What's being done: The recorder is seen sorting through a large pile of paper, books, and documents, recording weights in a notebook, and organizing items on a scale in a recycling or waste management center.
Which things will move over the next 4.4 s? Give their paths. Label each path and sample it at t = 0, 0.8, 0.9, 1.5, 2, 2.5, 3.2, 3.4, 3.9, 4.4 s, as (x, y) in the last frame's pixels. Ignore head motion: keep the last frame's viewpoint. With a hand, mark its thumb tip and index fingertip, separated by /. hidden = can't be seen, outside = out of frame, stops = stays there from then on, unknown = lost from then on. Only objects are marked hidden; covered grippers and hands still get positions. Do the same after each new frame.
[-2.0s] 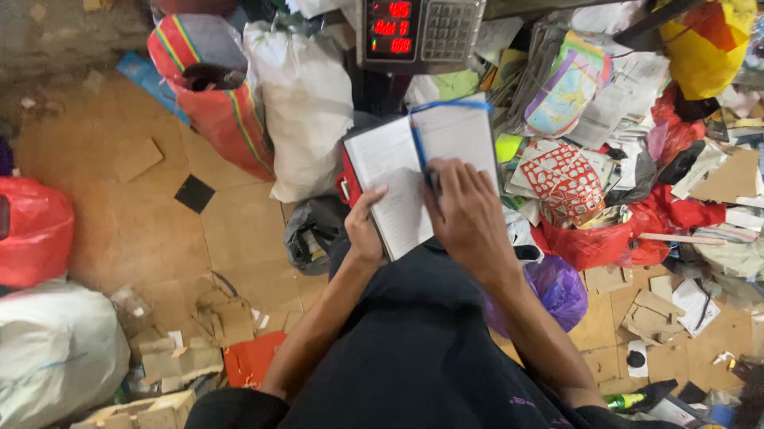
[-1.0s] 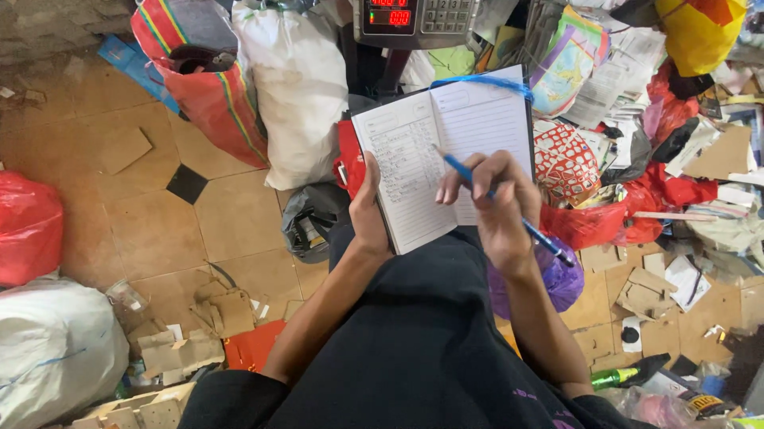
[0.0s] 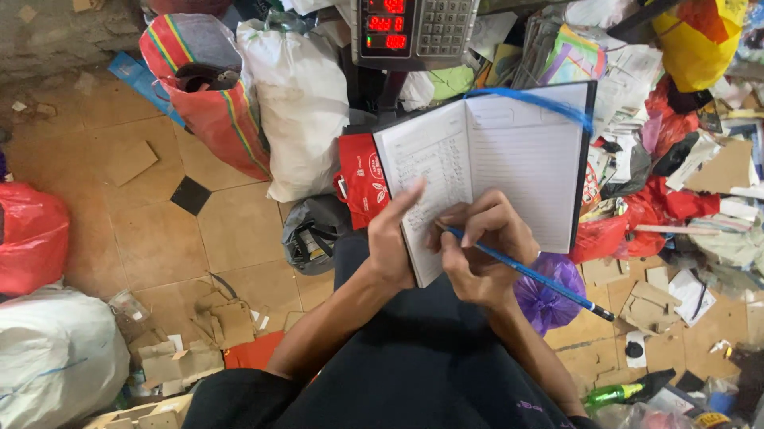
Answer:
black-covered lined notebook: (474, 179) (489, 170) (491, 171) (481, 170) (470, 168) (468, 167) (471, 173) (471, 169) (462, 170) (453, 177)
blue pencil: (523, 271) (516, 311) (515, 311) (502, 311) (497, 308) (494, 299) (503, 303) (496, 300) (491, 299) (486, 300)
left hand: (419, 187)/(452, 188) (400, 172)/(445, 164) (403, 175)/(442, 165) (393, 177)/(437, 169) (385, 176)/(429, 164) (378, 172)/(423, 160) (396, 183)/(433, 170) (394, 179)/(431, 165) (386, 180)/(422, 166) (377, 180)/(416, 164)
right hand: (446, 232)/(467, 238) (430, 253)/(459, 276) (426, 256)/(454, 275) (411, 258)/(440, 276) (407, 255)/(435, 273) (407, 251)/(434, 269) (417, 252)/(446, 270) (411, 250)/(440, 270) (406, 252)/(434, 269) (403, 248)/(432, 269)

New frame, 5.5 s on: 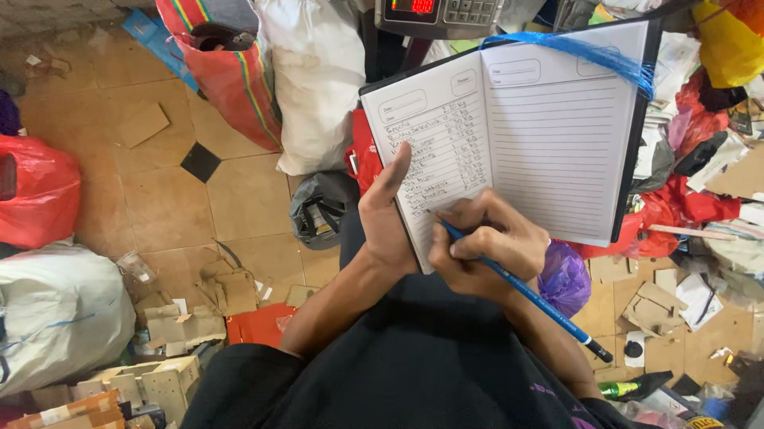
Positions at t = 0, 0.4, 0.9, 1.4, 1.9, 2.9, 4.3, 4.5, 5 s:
blue pencil: (518, 285) (515, 283) (518, 286) (516, 288) (517, 291) (520, 286) (520, 282) (518, 286) (550, 277)
left hand: (398, 149)/(443, 136) (399, 151)/(442, 137) (397, 151)/(445, 139) (396, 155)/(441, 141) (393, 153)/(441, 139) (396, 154)/(441, 140) (399, 150)/(443, 140) (397, 151)/(442, 141) (417, 150)/(463, 141)
right hand: (430, 228)/(461, 249) (424, 230)/(455, 250) (432, 229)/(463, 251) (428, 231)/(459, 252) (432, 227)/(461, 254) (436, 219)/(467, 248) (448, 208)/(475, 246) (446, 213)/(473, 246) (478, 212)/(508, 210)

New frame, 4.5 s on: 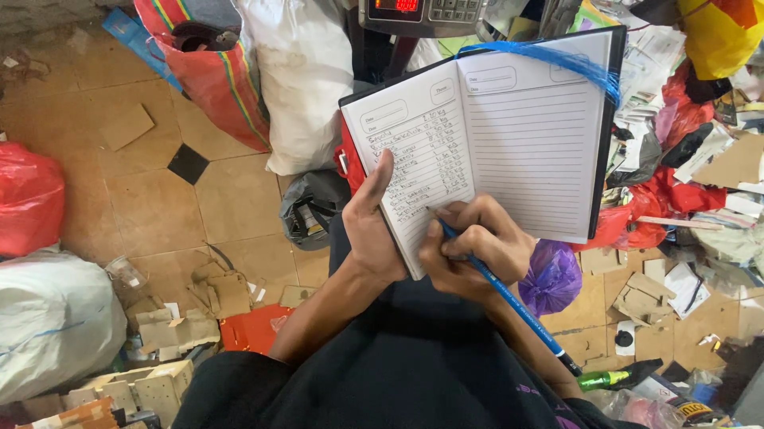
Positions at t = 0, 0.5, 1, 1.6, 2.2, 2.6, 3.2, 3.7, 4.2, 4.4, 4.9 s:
black-covered lined notebook: (473, 147) (479, 151) (472, 179) (474, 165) (470, 166) (470, 164) (469, 166) (468, 165) (466, 158) stops
blue pencil: (503, 290) (534, 279) (509, 272) (536, 293) (520, 296) stops
left hand: (380, 157)/(424, 145) (399, 155)/(446, 144) (404, 166)/(444, 163) (398, 175)/(433, 169) (388, 174)/(434, 167) (387, 172)/(434, 169) (374, 169)/(432, 163) (372, 168)/(431, 162) (366, 165)/(425, 156) (367, 166)/(425, 155) (366, 169)/(417, 158)
right hand: (429, 219)/(458, 250) (462, 217)/(490, 214) (466, 220)/(468, 220) (464, 219)/(479, 239) (448, 225)/(470, 252) (447, 224)/(466, 250) (445, 226)/(466, 252) (444, 225)/(465, 253) (442, 223)/(460, 251) stops

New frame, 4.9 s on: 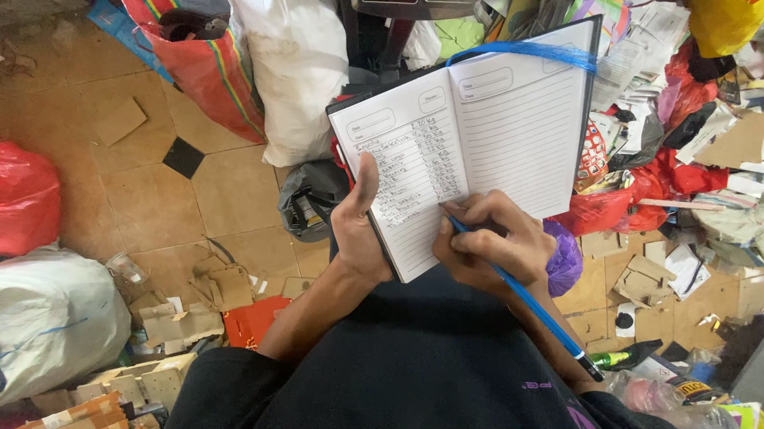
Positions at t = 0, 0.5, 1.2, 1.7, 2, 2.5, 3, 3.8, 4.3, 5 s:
black-covered lined notebook: (462, 148) (456, 152) (455, 143) (447, 146) (450, 146) (449, 147) (448, 148) stops
blue pencil: (521, 292) (517, 291) (514, 285) (514, 281) (513, 281) (512, 281) (514, 281) (515, 280) stops
right hand: (441, 217)/(459, 246) (443, 218)/(463, 246) (441, 210)/(459, 239) (441, 212)/(460, 237) (441, 209)/(456, 237) (443, 209)/(462, 238) (443, 207)/(464, 238) (447, 204)/(467, 236) (450, 199)/(472, 233) (451, 200)/(469, 229)

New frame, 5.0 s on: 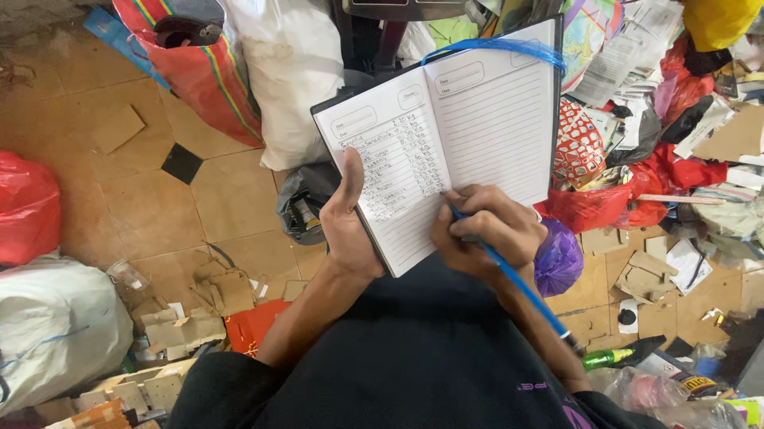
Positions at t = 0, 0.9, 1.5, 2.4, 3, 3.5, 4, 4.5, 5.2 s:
black-covered lined notebook: (441, 143) (454, 150) (506, 114) outside hidden hidden hidden hidden hidden
blue pencil: (512, 274) (464, 152) hidden hidden hidden hidden hidden hidden hidden
red printed tote bag with contents: (371, 141) (371, 141) (371, 141) (371, 141) (371, 141) (371, 141) (371, 141) (371, 141) (400, 151)
left hand: (346, 161)/(396, 144) (401, 123)/(436, 123) (527, 59)/(544, 64) outside unknown
right hand: (445, 200)/(463, 229) (555, 122)/(583, 74) (541, 156)/(568, 114) outside unknown

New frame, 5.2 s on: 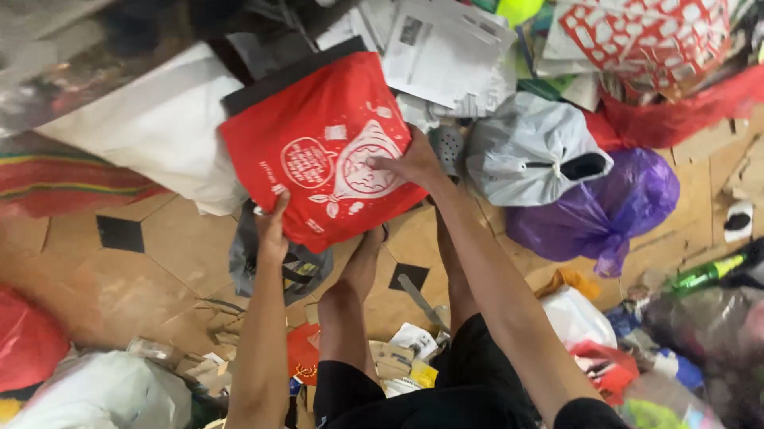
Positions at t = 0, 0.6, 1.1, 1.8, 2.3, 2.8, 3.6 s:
red printed tote bag with contents: (327, 153) (394, 183) (488, 206) (412, 267) (214, 354) (93, 295) (137, 213)
left hand: (287, 198)/(278, 188) (307, 210)/(291, 201) (399, 208)/(379, 193) (358, 269)/(341, 255) (197, 405)/(192, 401) (138, 354)/(144, 367) (364, 170)/(369, 167)
right hand: (369, 165)/(395, 129) (407, 202)/(428, 172) (493, 227)/(498, 210) (468, 252)/(486, 215) (222, 329)/(230, 276) (56, 283)/(57, 238) (420, 171)/(414, 165)

